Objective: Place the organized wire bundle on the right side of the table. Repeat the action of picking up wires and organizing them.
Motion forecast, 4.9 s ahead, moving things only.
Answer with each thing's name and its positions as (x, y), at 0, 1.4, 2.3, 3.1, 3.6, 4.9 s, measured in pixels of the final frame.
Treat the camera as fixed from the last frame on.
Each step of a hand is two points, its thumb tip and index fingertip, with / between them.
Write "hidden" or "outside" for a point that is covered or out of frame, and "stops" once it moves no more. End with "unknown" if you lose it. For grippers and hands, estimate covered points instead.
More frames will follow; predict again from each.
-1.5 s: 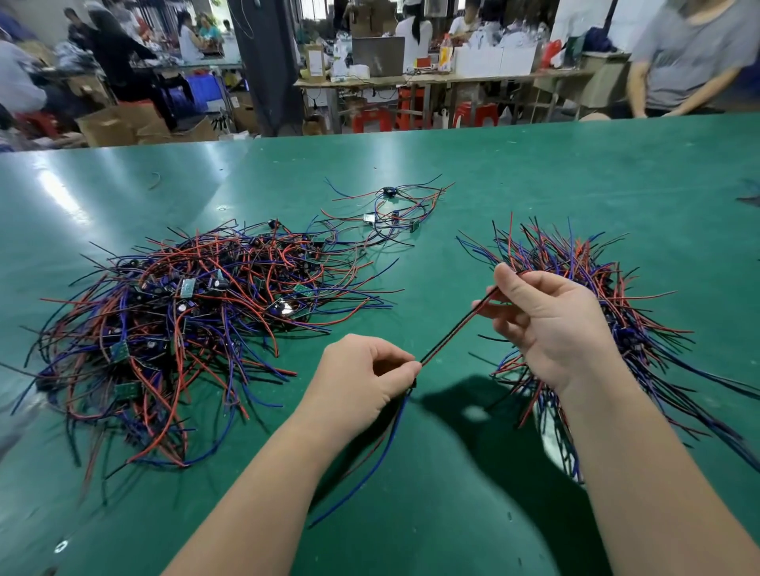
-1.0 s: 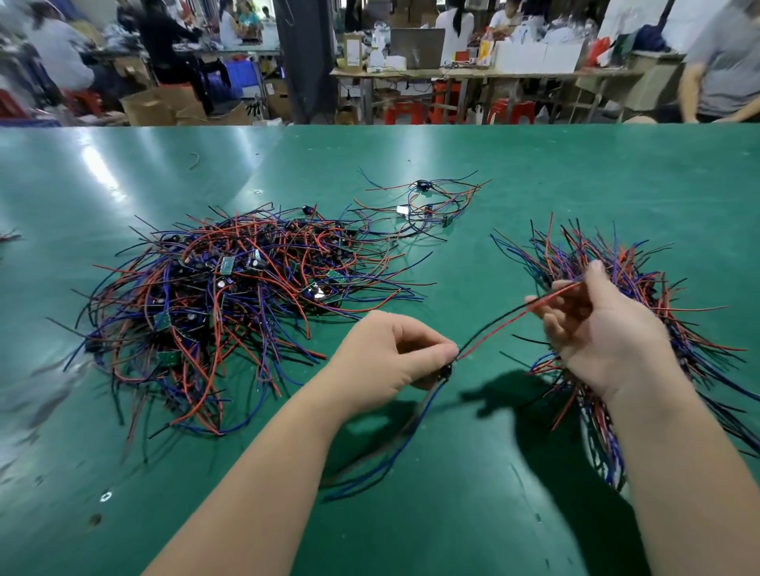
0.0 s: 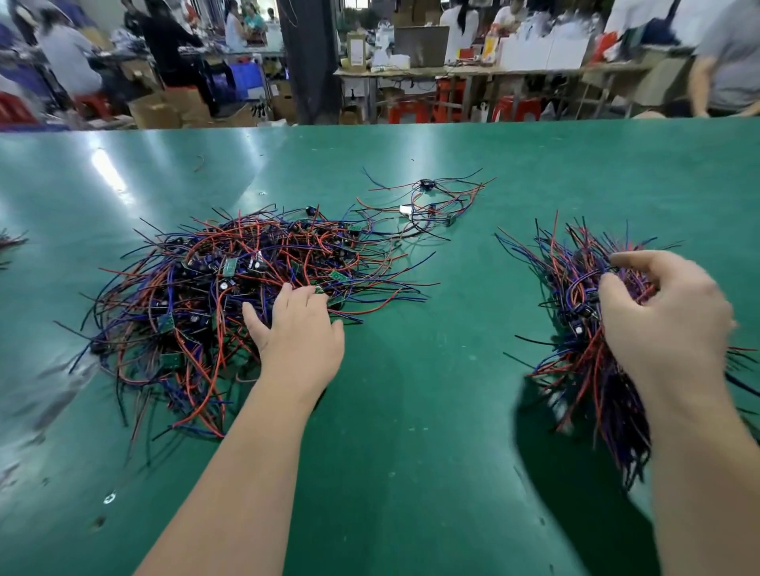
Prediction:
small circuit module with red, black and blue wires: hidden (453, 323) (479, 339) (435, 278) (472, 330) (464, 338)
left hand: (334, 311)/(322, 288) (466, 323)/(463, 322) (494, 350)/(495, 339) (452, 289)/(439, 274) (473, 315)/(482, 333) (454, 349)/(466, 329)
right hand: (611, 271)/(613, 256) (457, 308)/(458, 306) (589, 264)/(535, 283) (478, 294)/(463, 275) (489, 292)/(469, 288) (448, 330)/(456, 323)

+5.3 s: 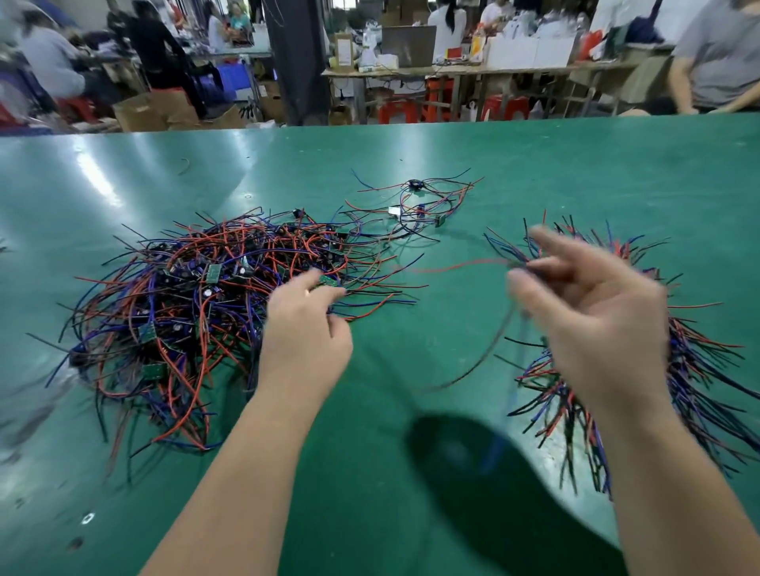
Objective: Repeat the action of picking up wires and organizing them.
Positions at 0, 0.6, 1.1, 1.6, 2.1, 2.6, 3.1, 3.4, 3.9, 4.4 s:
small circuit module with red, black and blue wires: (522, 271) (582, 287) hidden hidden hidden hidden hidden hidden hidden hidden
small circuit module with red, black and blue wires: hidden hidden (473, 351) (394, 289) (406, 290) (455, 341) (473, 378) (472, 392) (461, 360) (426, 291)
left hand: (331, 314)/(340, 283) (339, 294)/(321, 271) (483, 373)/(502, 371) (401, 292)/(413, 307) (404, 289)/(419, 295) (430, 305)/(457, 347) (486, 377)/(478, 389) (487, 401)/(475, 407) (461, 349)/(475, 350) (420, 296)/(424, 293)
right hand: (512, 271)/(531, 231) (578, 275)/(569, 257) (454, 322)/(438, 316) (427, 375)/(425, 339) (432, 334)/(426, 310) (449, 313)/(454, 310) (523, 282)/(522, 278) (565, 264)/(561, 269) (548, 276)/(537, 268) (439, 323)/(432, 303)

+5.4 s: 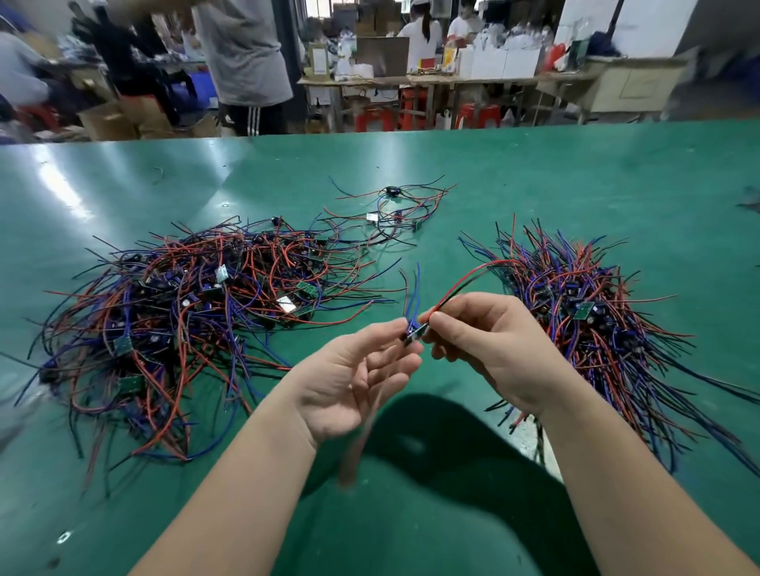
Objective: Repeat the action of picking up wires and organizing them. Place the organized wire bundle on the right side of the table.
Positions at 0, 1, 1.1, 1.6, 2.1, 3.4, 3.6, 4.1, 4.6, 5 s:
small circuit module with red, black and blue wires: (414, 333) (418, 325) (415, 326) (421, 327) (441, 374) (574, 285) hidden hidden hidden hidden
small circuit module with red, black and blue wires: (404, 329) (404, 329) (404, 329) (404, 329) (404, 329) (407, 346) (396, 287) (460, 305) (438, 353) (457, 401)
left hand: (407, 331)/(414, 348) (406, 328)/(428, 316) (407, 323)/(423, 314) (440, 349)/(427, 316) (452, 387)/(443, 377) (373, 350)/(372, 354) (368, 321)/(373, 324) (428, 349)/(431, 353) (438, 354)/(434, 369) (459, 402)/(448, 418)
right hand: (430, 322)/(420, 328) (438, 307)/(432, 301) (436, 311)/(429, 305) (435, 309)/(428, 303) (511, 272)/(522, 264) (560, 275)/(561, 250) (477, 296)/(464, 286) (472, 282)/(450, 273) (428, 331)/(428, 321) (532, 261)/(534, 256)

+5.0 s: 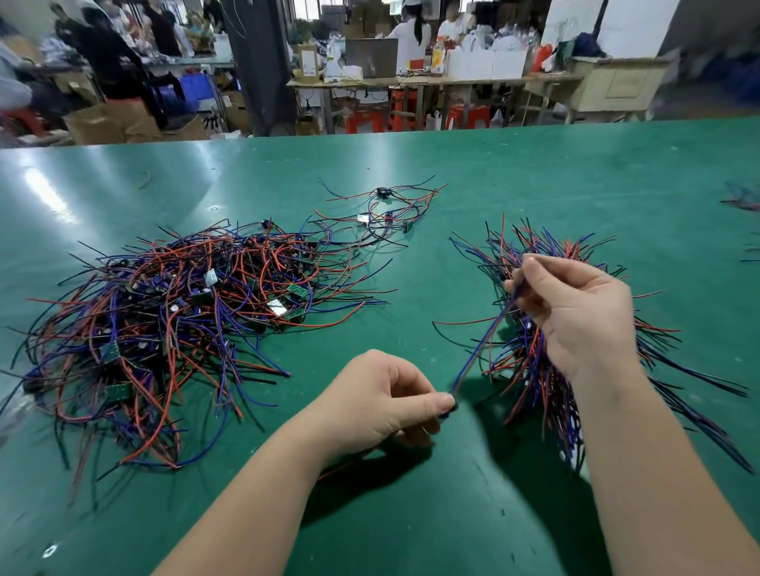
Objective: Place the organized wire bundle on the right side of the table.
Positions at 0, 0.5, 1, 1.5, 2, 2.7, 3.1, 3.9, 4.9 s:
small circuit module with red, black and blue wires: (449, 401) (384, 309) (335, 269) (418, 293) (440, 343) (439, 372) (431, 381) (411, 315) (507, 295)
left hand: (452, 402)/(441, 418) (384, 309)/(420, 293) (330, 275)/(359, 263) (429, 325)/(416, 309) (450, 348)/(437, 361) (452, 378)/(449, 387) (435, 385)/(433, 395) (390, 318)/(409, 334) (290, 352)/(318, 321)
right hand: (522, 260)/(524, 255) (482, 292)/(486, 271) (381, 340)/(385, 301) (444, 281)/(430, 272) (426, 310)/(428, 306) (481, 277)/(487, 273) (512, 261)/(524, 259) (402, 326)/(399, 302) (477, 295)/(466, 283)

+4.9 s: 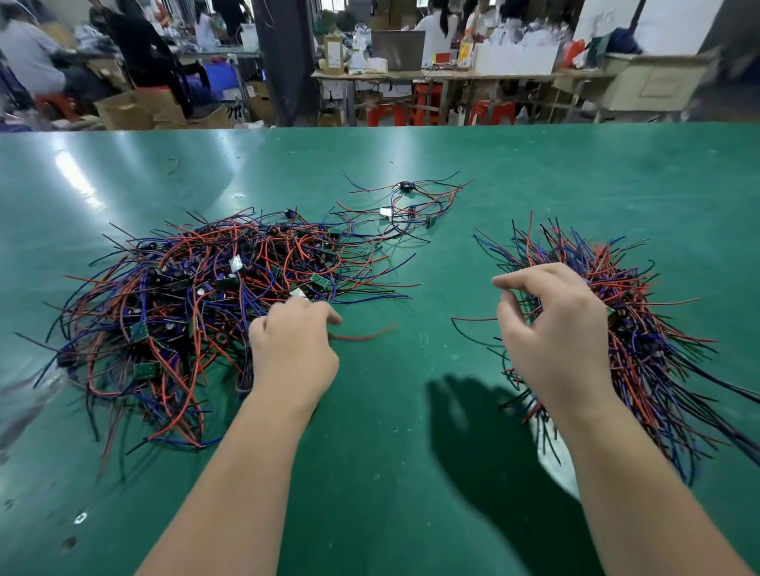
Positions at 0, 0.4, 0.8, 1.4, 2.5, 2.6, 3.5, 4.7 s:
small circuit module with red, black and blue wires: (539, 294) (584, 287) stops
small circuit module with red, black and blue wires: (318, 330) (314, 329) (336, 286) (465, 316) (430, 359) (427, 359) (439, 359) (412, 296)
left hand: (310, 341)/(338, 312) (301, 335)/(306, 329) (325, 289)/(334, 285) (413, 296)/(409, 275) (393, 296)/(377, 270) (403, 296)/(359, 243) (455, 367)/(443, 370) (405, 301)/(411, 281)
right hand: (505, 294)/(493, 280) (497, 299)/(485, 288) (485, 308)/(470, 298) (462, 320)/(470, 295) (407, 349)/(403, 353) (409, 344)/(403, 349) (506, 283)/(512, 273) (424, 325)/(417, 303)

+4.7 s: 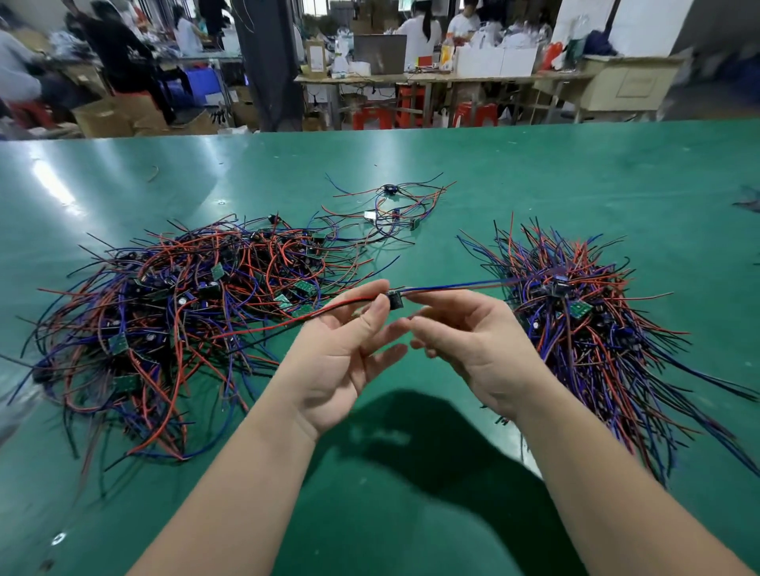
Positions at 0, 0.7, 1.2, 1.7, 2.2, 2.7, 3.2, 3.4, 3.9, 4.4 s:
small circuit module with red, black and blue wires: (393, 299) (435, 363) (429, 410) (399, 339) (566, 291) hidden hidden hidden hidden hidden
small circuit module with red, black and blue wires: hidden hidden hidden hidden hidden (281, 304) (438, 288) (448, 277) (504, 236) (404, 257)
left hand: (386, 304)/(392, 285) (443, 359)/(439, 366) (444, 407)/(432, 405) (401, 322)/(399, 344) (301, 315)/(282, 284) (285, 290)/(269, 274) (462, 379)/(473, 350) (444, 366)/(456, 370) (413, 358)/(412, 359) (383, 285)/(398, 290)
right hand: (406, 328)/(399, 306) (423, 315)/(424, 313) (504, 272)/(519, 286) (385, 351)/(392, 336) (569, 281)/(576, 279) (556, 268)/(550, 248) (448, 293)/(434, 284) (454, 298)/(453, 278) (495, 275)/(509, 260) (431, 326)/(433, 303)

